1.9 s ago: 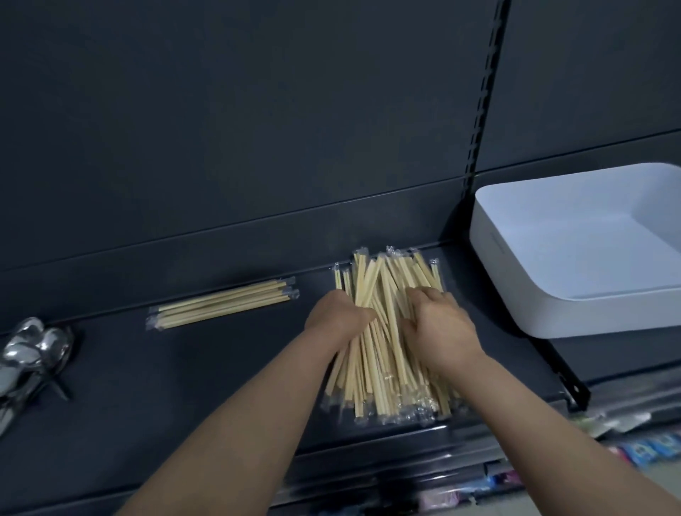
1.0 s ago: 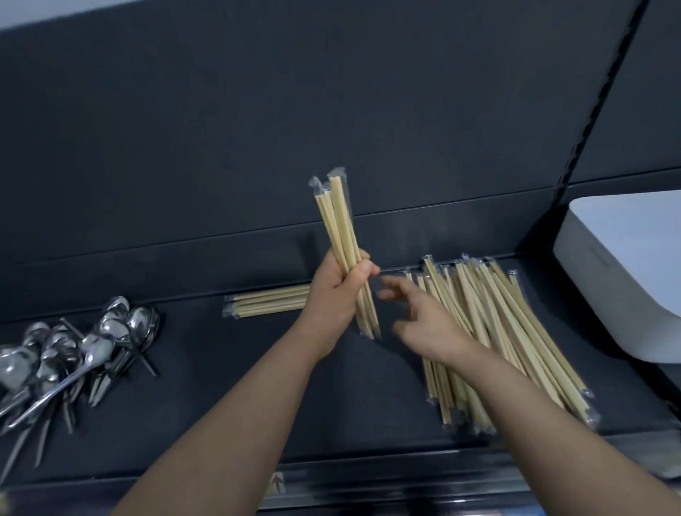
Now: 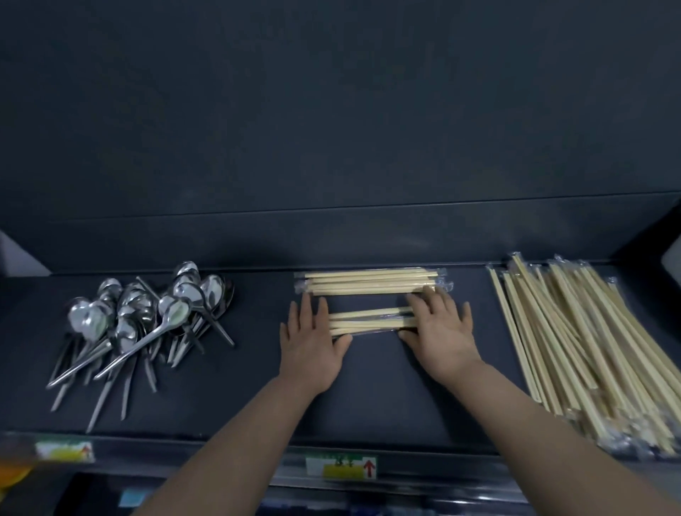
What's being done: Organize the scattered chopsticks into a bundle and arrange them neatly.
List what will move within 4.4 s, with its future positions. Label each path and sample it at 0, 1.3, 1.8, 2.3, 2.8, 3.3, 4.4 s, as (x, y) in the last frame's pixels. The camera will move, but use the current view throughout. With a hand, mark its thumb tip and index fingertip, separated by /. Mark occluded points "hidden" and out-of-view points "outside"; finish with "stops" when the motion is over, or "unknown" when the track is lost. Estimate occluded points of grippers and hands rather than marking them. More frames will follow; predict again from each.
bundle of wrapped wooden chopsticks: (370, 320) (385, 303) (368, 304) (368, 304) (368, 304) (368, 304) hidden
bundle of wrapped wooden chopsticks: hidden hidden hidden (570, 337) (564, 296) (507, 251) (374, 300)
left hand: (348, 329)/(320, 295) (357, 317)/(365, 306) (520, 309)/(520, 299) (612, 313)/(547, 311) (570, 283)/(564, 283) (499, 232)/(489, 214) (349, 256)/(340, 259)
right hand: (401, 324)/(408, 290) (430, 332)/(417, 309) (608, 328)/(622, 318) (649, 338)/(665, 345) (636, 302)/(627, 276) (473, 294)/(464, 267) (422, 327)/(410, 305)

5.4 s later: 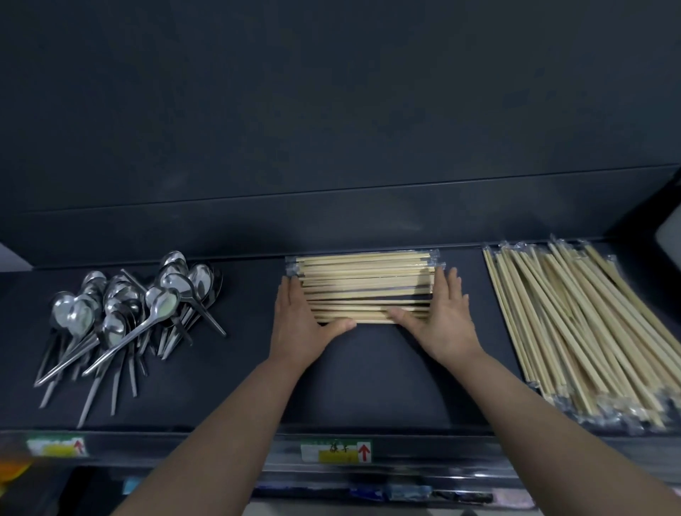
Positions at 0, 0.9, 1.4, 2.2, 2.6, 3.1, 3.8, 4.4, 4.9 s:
bundle of wrapped wooden chopsticks: hidden hidden hidden hidden hidden (550, 321) (550, 294) (553, 271) (446, 246)
left hand: (356, 320)/(294, 271) (331, 275)/(284, 255) (336, 278)/(291, 250) (338, 296)/(308, 262) (388, 282)/(399, 274) (573, 292)/(520, 296) (544, 266)/(547, 273) (546, 229)/(531, 237) (485, 238)/(476, 230)
right hand: (388, 307)/(442, 264) (389, 270)/(427, 244) (380, 268)/(412, 240) (387, 306)/(408, 256) (458, 299)/(446, 283) (632, 309)/(616, 298) (590, 308)/(603, 301) (553, 264)/(567, 279) (416, 294)/(418, 255)

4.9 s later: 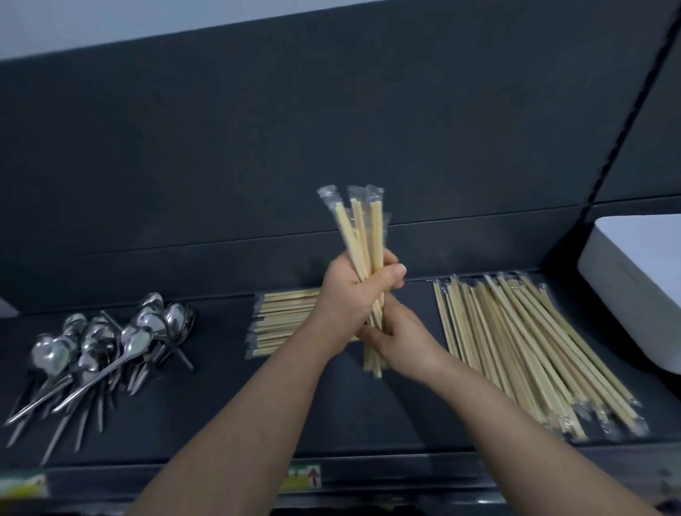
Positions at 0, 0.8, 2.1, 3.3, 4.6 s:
bundle of wrapped wooden chopsticks: (367, 279) (341, 311) (322, 349) (316, 358) (316, 358)
left hand: (398, 271)/(393, 265) (352, 281)/(349, 276) (290, 359)/(283, 332) (324, 336)/(332, 321) (479, 275)/(481, 279)
right hand: (354, 321)/(357, 288) (322, 383)/(334, 357) (355, 359)/(355, 343) (393, 359)/(382, 344) (495, 331)/(488, 306)

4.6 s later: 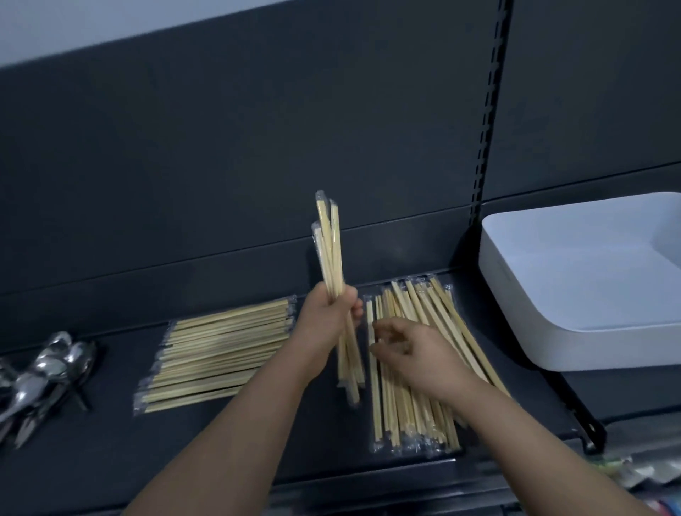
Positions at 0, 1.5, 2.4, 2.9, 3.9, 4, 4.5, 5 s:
bundle of wrapped wooden chopsticks: (338, 298) (215, 409) (221, 395) (211, 404) (211, 404) (211, 404) (211, 404) hidden
bundle of wrapped wooden chopsticks: hidden hidden hidden hidden (356, 340) (352, 343) (337, 323) (245, 310)
left hand: (353, 287)/(355, 292) (165, 417)/(162, 380) (189, 403)/(185, 364) (318, 358)/(327, 333) (359, 323)/(364, 334) (351, 323)/(354, 329) (348, 311)/(348, 308) (262, 298)/(261, 283)
right hand: (370, 344)/(369, 318) (208, 429)/(224, 375) (229, 398)/(240, 364) (390, 387)/(378, 362) (396, 350)/(417, 331) (395, 356)/(415, 333) (390, 325)/(385, 319) (255, 352)/(259, 339)

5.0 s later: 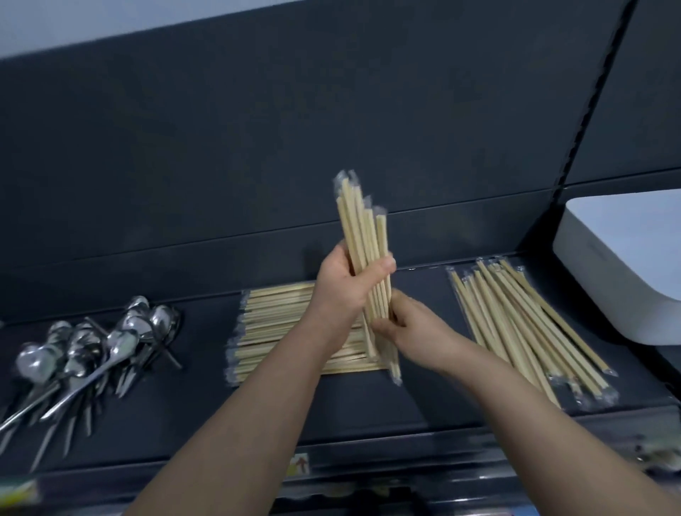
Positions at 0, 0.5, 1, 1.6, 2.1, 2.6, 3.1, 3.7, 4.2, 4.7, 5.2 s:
bundle of wrapped wooden chopsticks: (369, 271) (444, 276) (407, 287) (295, 384) (302, 374) (299, 369) (301, 360) (301, 368) stops
bundle of wrapped wooden chopsticks: hidden hidden hidden hidden hidden hidden hidden hidden (487, 340) (493, 333) (436, 312)
left hand: (388, 260)/(384, 247) (475, 272)/(476, 261) (426, 262)/(423, 264) (246, 373)/(233, 369) (295, 392)/(259, 339) (278, 385)/(275, 352) (277, 371)/(269, 334) (328, 351)/(323, 324) (470, 335)/(455, 317) (490, 323)/(485, 328) (437, 304)/(435, 302)
right hand: (368, 314)/(366, 303) (430, 326)/(430, 307) (420, 344)/(429, 335) (332, 401)/(325, 358) (328, 382)/(343, 336) (326, 370)/(334, 330) (329, 360)/(330, 326) (384, 356)/(374, 332) (550, 350)/(527, 318) (557, 345)/(544, 342) (497, 339)/(500, 322)

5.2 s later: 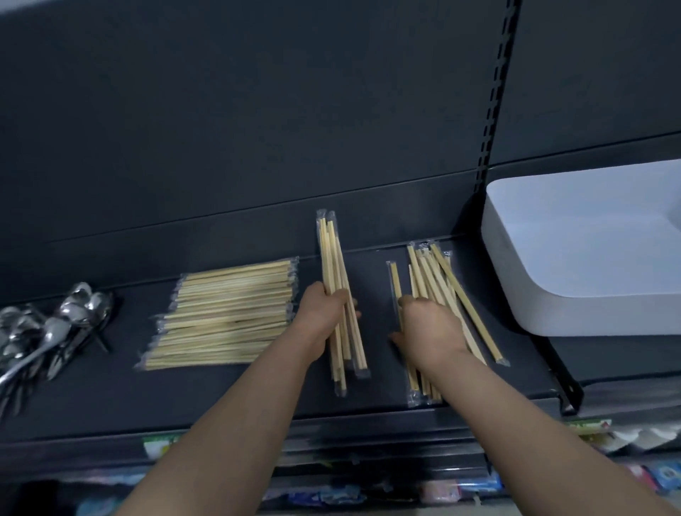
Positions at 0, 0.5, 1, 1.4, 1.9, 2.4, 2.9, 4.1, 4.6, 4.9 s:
bundle of wrapped wooden chopsticks: (338, 301) (326, 277) (322, 242) (343, 267) (213, 355) (198, 372) (210, 357) (210, 368) stops
bundle of wrapped wooden chopsticks: (445, 314) (445, 314) (445, 314) (445, 314) (445, 314) (445, 314) (445, 314) (413, 319) (407, 320) (389, 318)
left hand: (342, 293)/(343, 290) (333, 283)/(334, 273) (349, 250)/(338, 234) (360, 260)/(359, 250) (179, 334)/(175, 329) (167, 368)/(158, 337) (194, 370)/(186, 328) (392, 309)/(389, 294) (433, 306)/(381, 269) (406, 310)/(392, 300)
right hand: (397, 328)/(403, 311) (358, 300)/(350, 298) (334, 299)/(343, 293) (336, 319)/(343, 308) (270, 367)/(259, 349) (215, 387)/(229, 338) (240, 361)/(238, 325) (421, 323)/(421, 307) (473, 335)/(448, 300) (466, 328)/(448, 304)

